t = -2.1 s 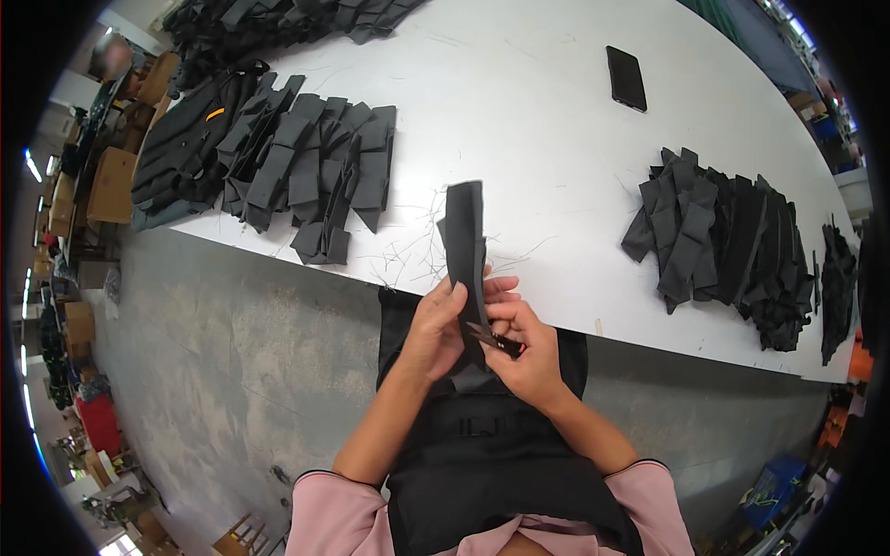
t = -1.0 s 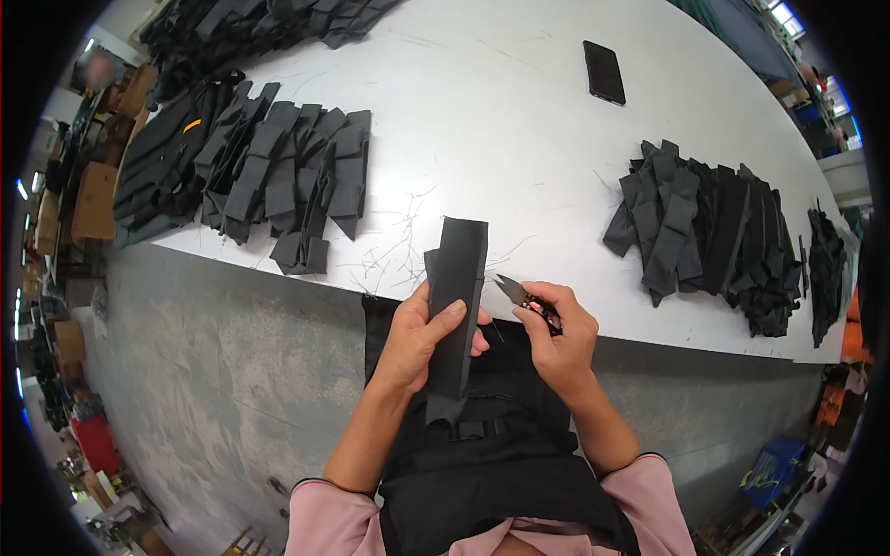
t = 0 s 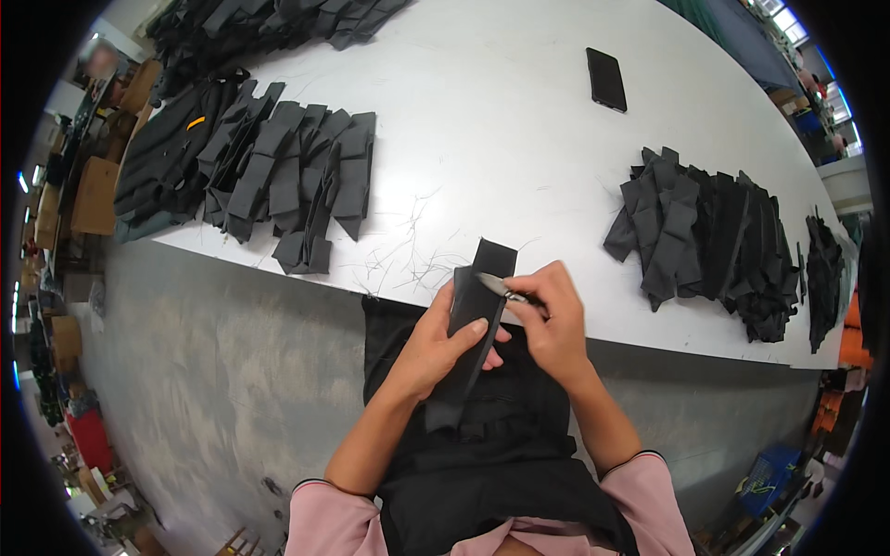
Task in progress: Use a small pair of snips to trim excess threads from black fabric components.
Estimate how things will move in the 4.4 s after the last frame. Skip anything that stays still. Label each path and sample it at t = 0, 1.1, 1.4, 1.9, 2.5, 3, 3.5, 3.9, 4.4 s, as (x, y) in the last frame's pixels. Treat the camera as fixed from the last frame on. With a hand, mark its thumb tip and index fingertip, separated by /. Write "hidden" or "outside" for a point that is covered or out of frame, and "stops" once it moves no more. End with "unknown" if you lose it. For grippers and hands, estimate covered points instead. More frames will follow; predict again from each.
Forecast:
black fabric strip: (473, 322) (485, 328) (469, 294) (456, 294) (477, 323) (472, 321) (475, 324) (477, 336) (484, 320)
small thread snips: (509, 292) (531, 285) (531, 290) (521, 290) (528, 257) (512, 310) (518, 311) (528, 313) (530, 315)
left hand: (486, 321)/(484, 292) (495, 306)/(498, 278) (484, 305)/(485, 269) (472, 303)/(475, 268) (483, 327)/(487, 304) (479, 308)/(486, 305) (483, 311)/(490, 310) (482, 312)/(495, 320) (492, 319)/(495, 312)
right hand: (517, 302)/(514, 278) (525, 293)/(526, 283) (524, 297)/(528, 284) (518, 298)/(524, 282) (502, 270)/(500, 271) (514, 317)/(520, 298) (515, 319)/(523, 306) (517, 320)/(525, 304) (527, 321)/(530, 308)

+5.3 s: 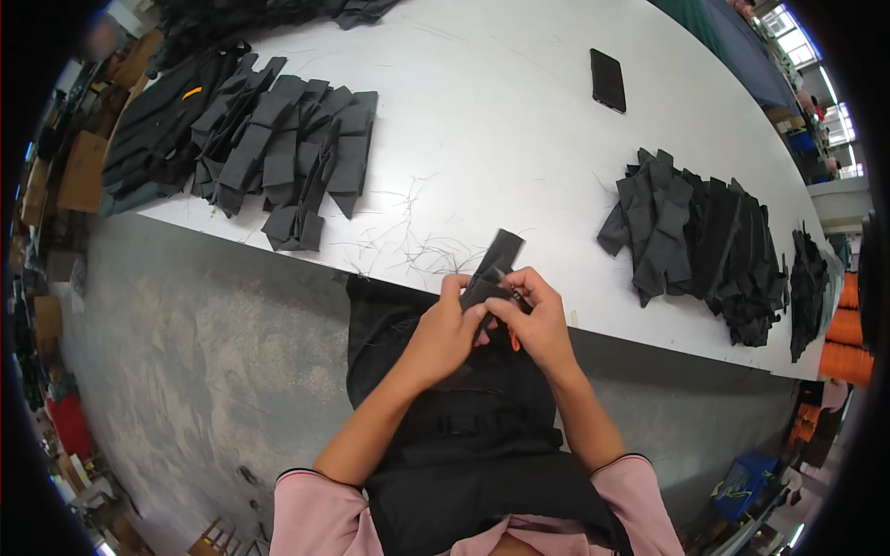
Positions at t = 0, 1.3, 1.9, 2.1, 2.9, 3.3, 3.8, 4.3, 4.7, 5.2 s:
black fabric strip: (481, 295) (466, 304) (459, 305) (442, 290) (458, 292) (460, 295) (465, 298) (462, 323) (465, 320) (464, 307)
small thread snips: (515, 291) (486, 314) (478, 320) (510, 323) (507, 322) (495, 318) (489, 313) (482, 322) (488, 331) (486, 334)
left hand: (485, 306)/(471, 279) (469, 314)/(466, 307) (459, 315)/(458, 309) (443, 290)/(451, 288) (457, 294)/(455, 277) (462, 302)/(460, 280) (463, 308)/(466, 284) (461, 336)/(471, 318) (463, 337)/(472, 318) (464, 310)/(467, 303)
right hand: (495, 298)/(505, 290) (493, 323)/(494, 305) (483, 326)/(486, 310) (506, 328)/(514, 311) (503, 324)/(511, 311) (499, 324)/(505, 311) (495, 322)/(501, 303) (496, 327)/(493, 310) (501, 342)/(501, 325) (496, 350)/(497, 327)

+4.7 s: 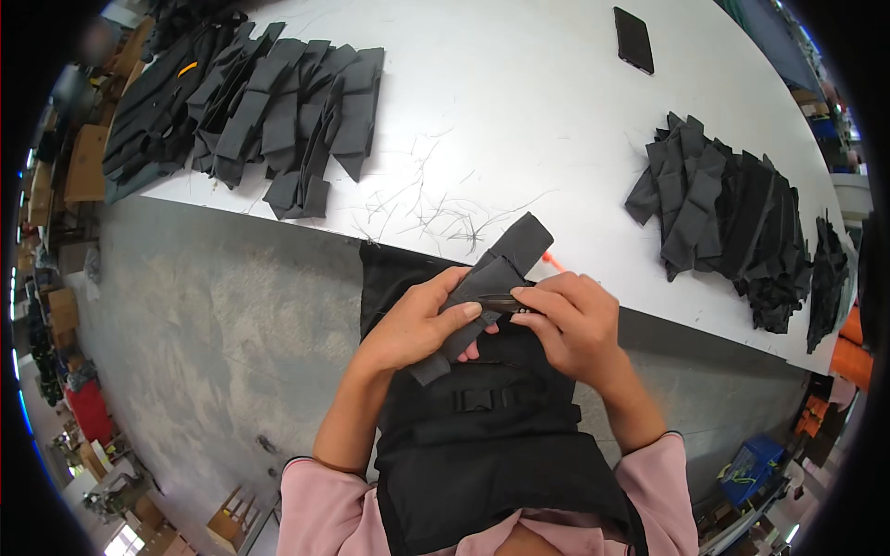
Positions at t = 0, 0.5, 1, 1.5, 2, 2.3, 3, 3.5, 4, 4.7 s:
black fabric strip: (481, 289) (480, 276) (483, 273) (486, 274) (500, 280) (497, 280) (500, 283) (498, 291) (432, 227) (417, 221)
small thread snips: (506, 303) (504, 306) (538, 268) (542, 273) (544, 269) (535, 281) (521, 272) (532, 264) (513, 329) (473, 322)
left hand: (479, 308)/(490, 287) (480, 280)/(484, 271) (486, 287)/(490, 267) (490, 283)/(495, 273) (503, 297)/(498, 259) (503, 297)/(497, 267) (508, 301)/(492, 270) (504, 302)/(487, 270) (413, 199)/(440, 206) (390, 192)/(415, 195)
right hand: (520, 315)/(521, 298) (515, 323)/(517, 299) (538, 279)/(552, 260) (546, 279)/(556, 265) (538, 276)/(544, 256) (534, 287)/(532, 260) (535, 289)/(532, 263) (517, 267)/(519, 255) (496, 341)/(508, 313) (476, 333)/(479, 316)

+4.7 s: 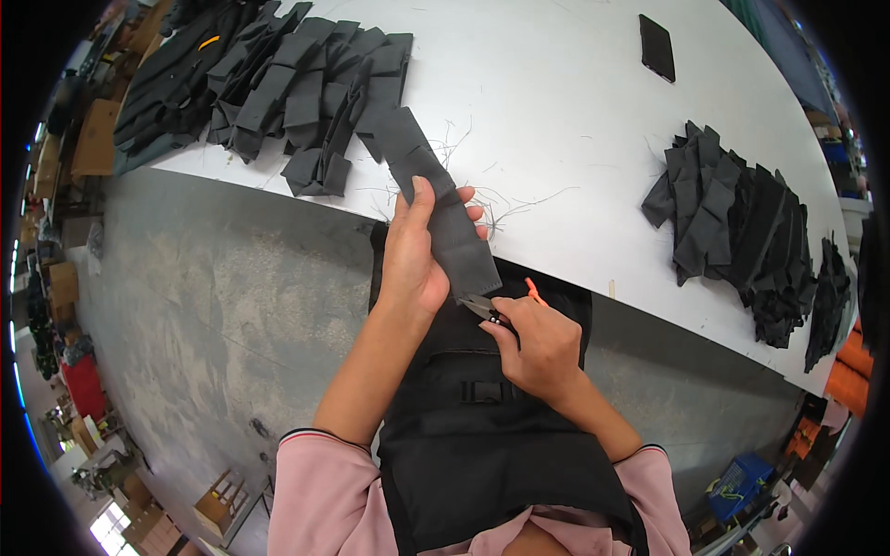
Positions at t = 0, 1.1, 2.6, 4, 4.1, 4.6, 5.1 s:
black fabric strip: (441, 206) (457, 220) (466, 208) (465, 217) (464, 217) (472, 219) (455, 220)
small thread snips: (489, 311) (496, 321) (468, 343) (542, 303) (530, 297) (530, 289) (512, 324)
left hand: (417, 174)/(440, 180) (437, 181)/(460, 194) (464, 181)/(475, 184) (472, 204)/(469, 190) (471, 204)/(467, 188) (480, 209)/(478, 189) (461, 197)/(466, 191)
right hand: (491, 322)/(497, 305) (500, 332)/(506, 318) (493, 339)/(475, 334) (514, 313)/(525, 291) (499, 307)/(504, 292) (505, 296)/(503, 298) (515, 333)/(521, 309)

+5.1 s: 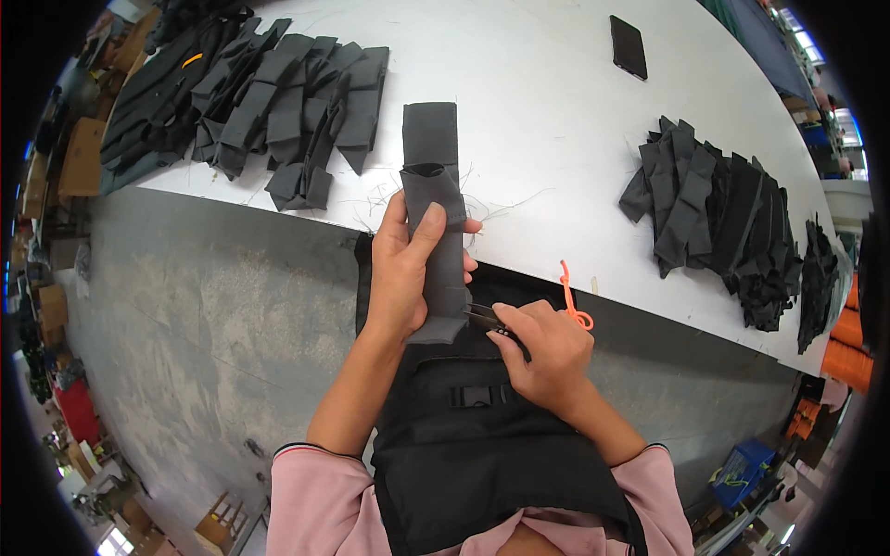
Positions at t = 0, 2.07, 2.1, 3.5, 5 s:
black fabric strip: (435, 225) (454, 227) (454, 227) (449, 305) (460, 308)
small thread snips: (496, 324) (524, 306) (527, 300) (525, 283) (517, 267)
left hand: (439, 201)/(444, 196) (452, 223)/(462, 210) (449, 221)/(462, 209) (462, 270)/(461, 248) (475, 264)/(470, 251)
right hand: (500, 333)/(504, 308) (502, 316)/(515, 291) (508, 311)/(525, 283) (519, 287)/(527, 266) (514, 284)/(521, 261)

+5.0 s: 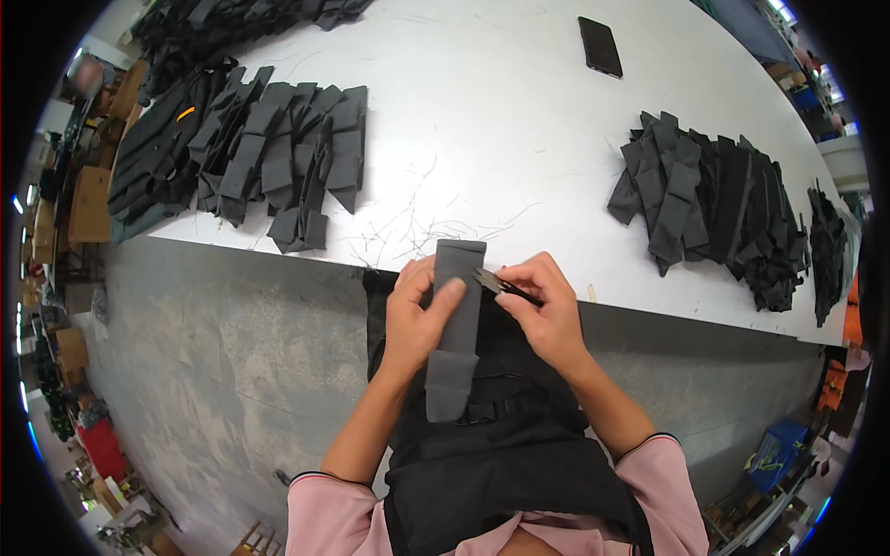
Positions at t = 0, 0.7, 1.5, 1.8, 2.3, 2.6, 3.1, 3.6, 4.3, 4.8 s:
black fabric strip: (455, 331) (463, 274) (456, 291) (456, 282) (470, 298) (479, 306) (465, 307) (461, 312) (464, 311) (469, 314)
small thread snips: (505, 286) (512, 282) (507, 300) (509, 284) (517, 308) (512, 266) (526, 325) (513, 323) stops
left hand: (464, 288)/(460, 276) (483, 308)/(465, 272) (462, 291)/(463, 294) (469, 293)/(461, 298) (470, 289)/(478, 298) (456, 310)/(481, 296) (457, 281)/(462, 287) (457, 282)/(464, 292) (458, 284)/(459, 297) (467, 290)/(467, 299)
right hand: (504, 303)/(508, 281) (486, 289)/(496, 290) (506, 305)/(510, 290) (505, 295)/(512, 276) (503, 323)/(497, 287) (476, 276)/(486, 277) (515, 331)/(523, 311) (512, 331)/(518, 314) (514, 329)/(522, 314) (520, 329)/(523, 315)

